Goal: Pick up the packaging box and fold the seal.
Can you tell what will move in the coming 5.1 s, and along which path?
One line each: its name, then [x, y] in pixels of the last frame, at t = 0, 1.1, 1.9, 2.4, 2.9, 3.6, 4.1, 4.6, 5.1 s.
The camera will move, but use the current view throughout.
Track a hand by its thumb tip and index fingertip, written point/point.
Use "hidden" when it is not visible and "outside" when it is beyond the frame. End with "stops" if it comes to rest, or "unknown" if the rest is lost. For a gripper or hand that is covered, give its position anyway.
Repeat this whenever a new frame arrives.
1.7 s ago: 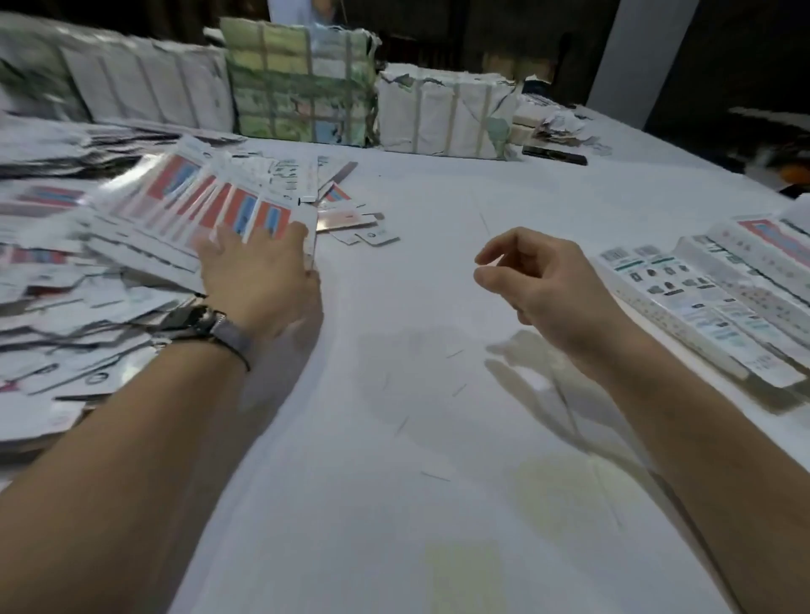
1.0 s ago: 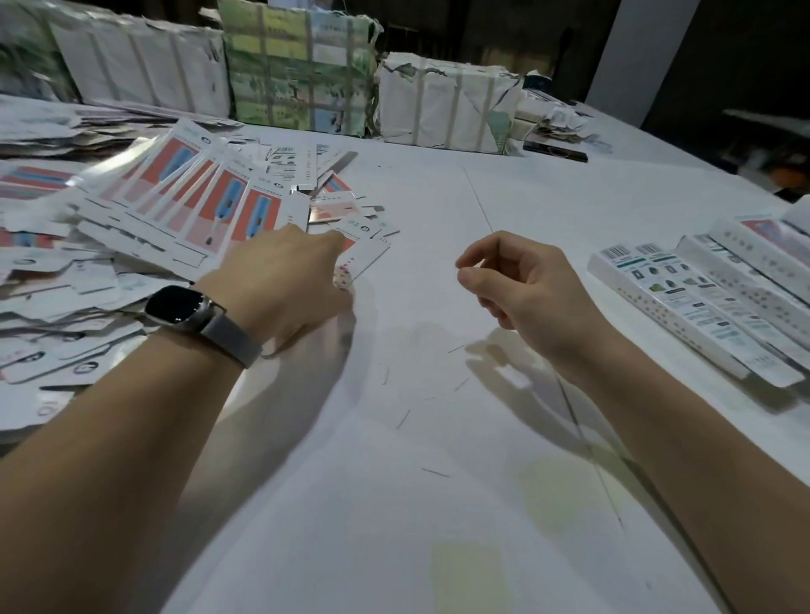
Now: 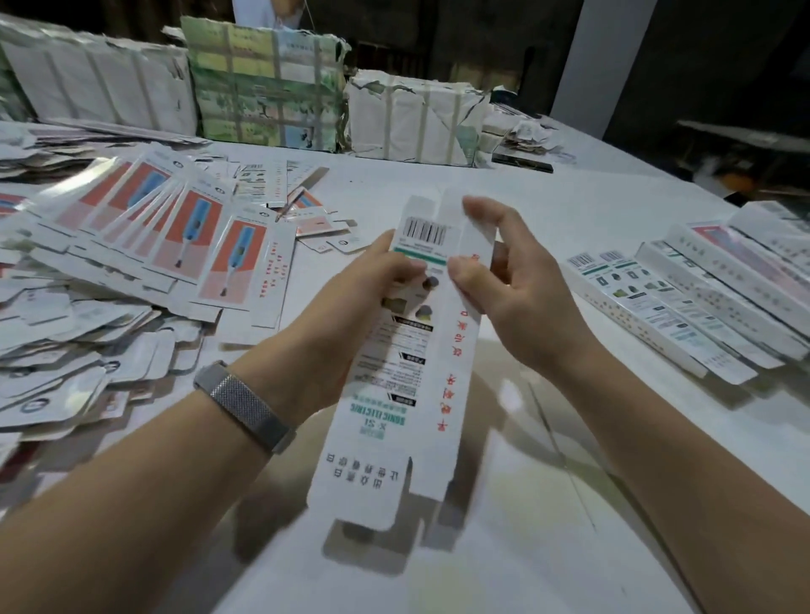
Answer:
white printed toothbrush box: [408, 354] [440, 392] [448, 383] [449, 382] [439, 383] [440, 416] [435, 415] [423, 410] [495, 328]
left hand: [424, 273]/[453, 246] [536, 364]/[490, 270] [424, 253]/[430, 231] [426, 249]/[431, 230] [436, 256]/[432, 220] [452, 273]/[453, 218] [457, 277]/[478, 249] [442, 260]/[456, 245] [416, 216]/[428, 205]
right hand: [453, 257]/[460, 202] [492, 256]/[508, 284] [486, 224]/[474, 214] [455, 255]/[447, 228] [456, 265]/[452, 220] [484, 256]/[481, 263] [496, 257]/[497, 269] [490, 261]/[463, 246] [443, 290]/[444, 213]

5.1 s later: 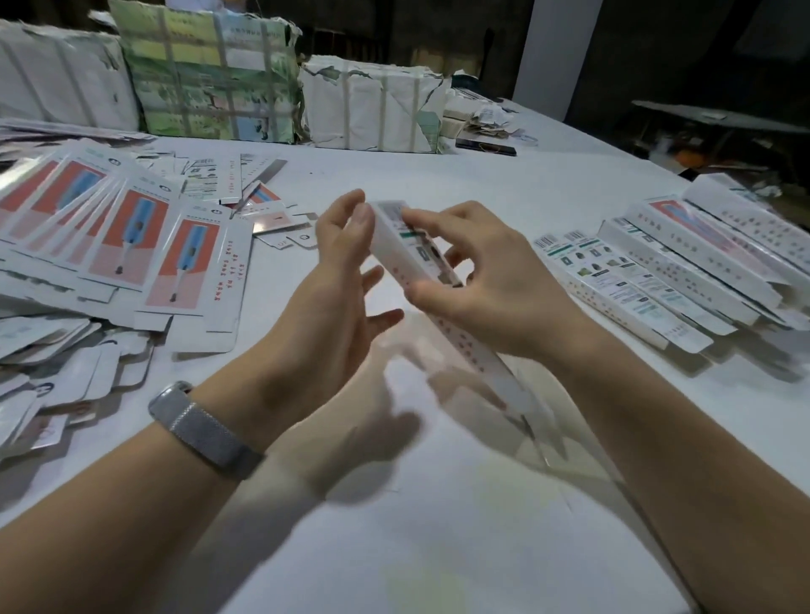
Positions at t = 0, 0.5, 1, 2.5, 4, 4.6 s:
white printed toothbrush box: [453, 317] [565, 263] [634, 298] stops
white printed toothbrush box: [190, 268] [190, 268] [190, 268] [362, 351] [417, 382] [414, 396]
left hand: [371, 204]/[386, 192] [356, 234]/[381, 229] [272, 286]/[251, 254] [350, 215]/[418, 254] [395, 242]/[401, 221] [406, 250]/[402, 193]
right hand: [408, 280]/[404, 200] [569, 278]/[555, 253] [475, 256]/[476, 243] [393, 258]/[397, 205] [442, 215]/[422, 245] [444, 214]/[438, 218]

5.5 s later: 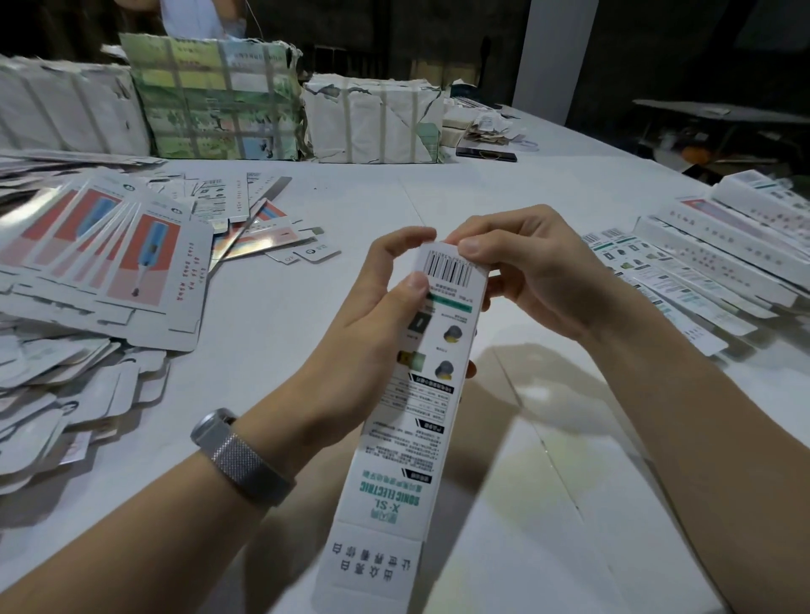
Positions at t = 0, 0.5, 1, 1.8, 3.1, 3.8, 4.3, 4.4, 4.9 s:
white printed toothbrush box: [411, 415] [393, 407] [418, 360] [571, 262] [634, 285] stops
white printed toothbrush box: [152, 262] [152, 262] [152, 262] [152, 262] [152, 262] [399, 295] [377, 391] [369, 380] [384, 387]
left hand: [418, 273]/[438, 236] [396, 263]/[410, 243] [374, 229]/[373, 201] [356, 242]/[376, 224] [244, 304]/[250, 265] [376, 353]/[403, 275] [406, 263]/[415, 261] [368, 233]/[426, 263] [456, 273]/[418, 220]
right hand: [461, 242]/[447, 263] [444, 241]/[414, 229] [409, 233]/[425, 164] [568, 276]/[546, 269] [440, 259]/[430, 253] [430, 247]/[433, 181] [394, 290]/[393, 255] [397, 286]/[395, 234] [416, 256]/[437, 269]

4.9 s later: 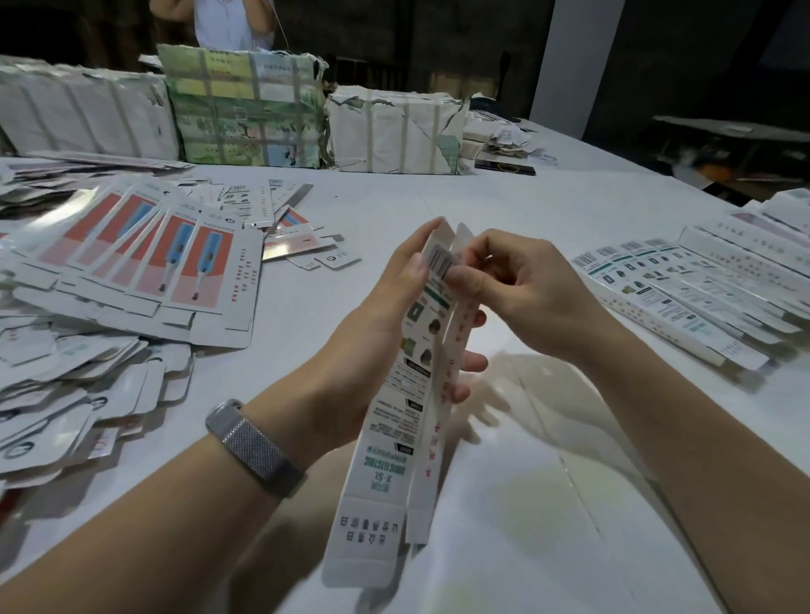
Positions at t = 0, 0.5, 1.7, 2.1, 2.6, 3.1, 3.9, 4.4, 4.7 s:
white printed toothbrush box: [408, 399] [429, 419] [436, 404] [443, 425] [442, 421] [443, 424] [425, 422] [415, 416] [419, 413]
left hand: [481, 287]/[443, 232] [452, 271]/[450, 245] [420, 269]/[425, 254] [433, 275]/[434, 230] [443, 275]/[452, 229] [449, 284]/[454, 225] [430, 270]/[445, 244] [416, 264]/[429, 247] [414, 264]/[425, 249]
right hand: [441, 269]/[461, 282] [478, 257]/[495, 278] [444, 262]/[449, 211] [457, 242]/[460, 268] [457, 250]/[459, 270] [473, 248]/[479, 278] [474, 246]/[449, 261] [455, 248]/[429, 248] [452, 248]/[427, 253]

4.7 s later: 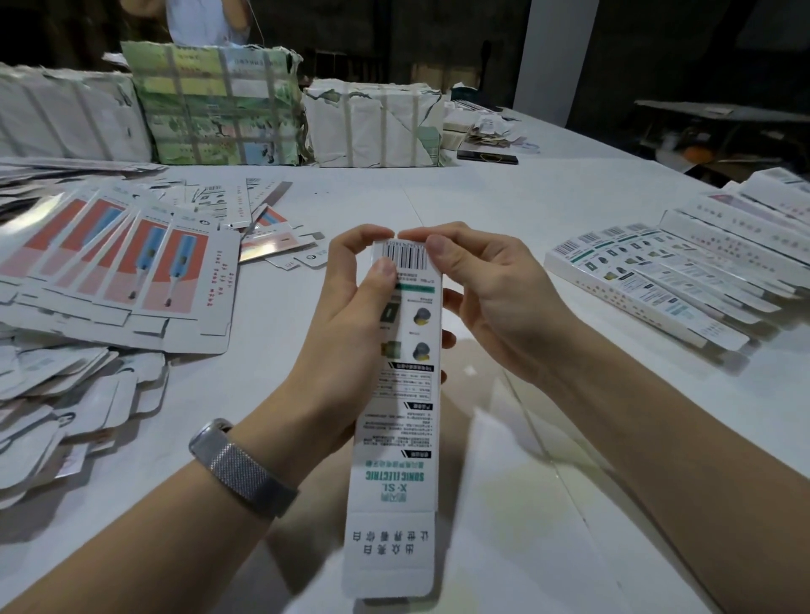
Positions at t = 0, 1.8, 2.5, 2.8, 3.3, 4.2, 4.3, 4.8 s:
white printed toothbrush box: [399, 411] [651, 316] stops
white printed toothbrush box: [185, 275] [185, 275] [394, 331] [376, 344] [383, 385] [388, 383] [382, 382] [391, 383]
left hand: [387, 259]/[398, 243] [266, 329]/[252, 268] [391, 337]/[414, 251] [371, 244]/[394, 211] [389, 251]/[431, 261] [415, 235]/[469, 287] [467, 193]/[462, 262] [435, 268]/[422, 215]
right hand: [427, 241]/[401, 247] [508, 226]/[506, 215] [434, 257]/[446, 178] [422, 287]/[412, 200] [424, 251]/[428, 256] [428, 246]/[450, 269] [431, 242]/[452, 270] [457, 231]/[476, 254]

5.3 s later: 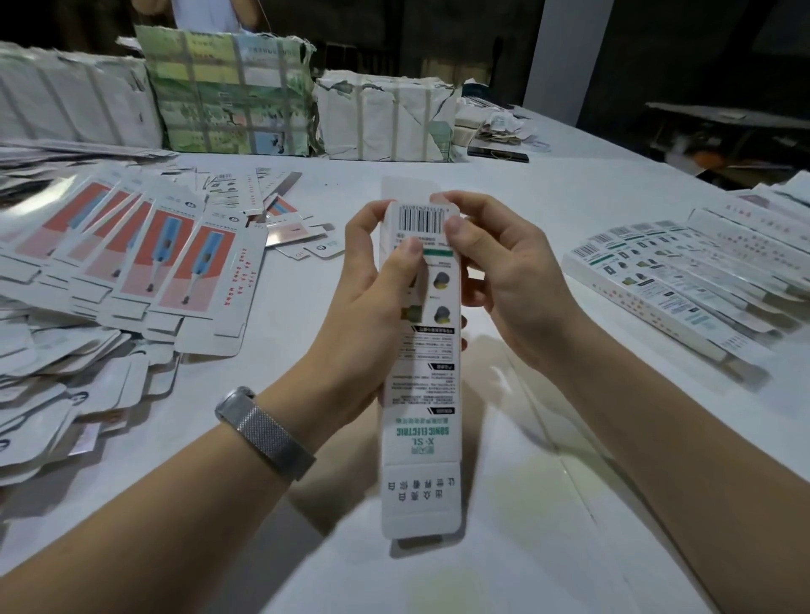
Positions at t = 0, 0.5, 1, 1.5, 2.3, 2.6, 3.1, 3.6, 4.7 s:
white printed toothbrush box: [423, 365] [429, 377] [439, 408] [433, 411] [416, 408] [411, 401] [414, 379] [466, 318] [669, 298]
left hand: [414, 239]/[410, 209] [426, 247]/[419, 208] [453, 266]/[442, 203] [456, 271]/[455, 209] [443, 268]/[455, 212] [431, 257]/[447, 224] [417, 239]/[423, 208] [412, 240]/[374, 163] [297, 287]/[278, 259]
right hand: [448, 221]/[430, 209] [458, 237]/[466, 212] [463, 242]/[447, 237] [464, 236]/[465, 246] [487, 224]/[462, 240] [481, 215]/[446, 231] [452, 221]/[423, 211] [435, 272]/[424, 199] [428, 255]/[405, 248]

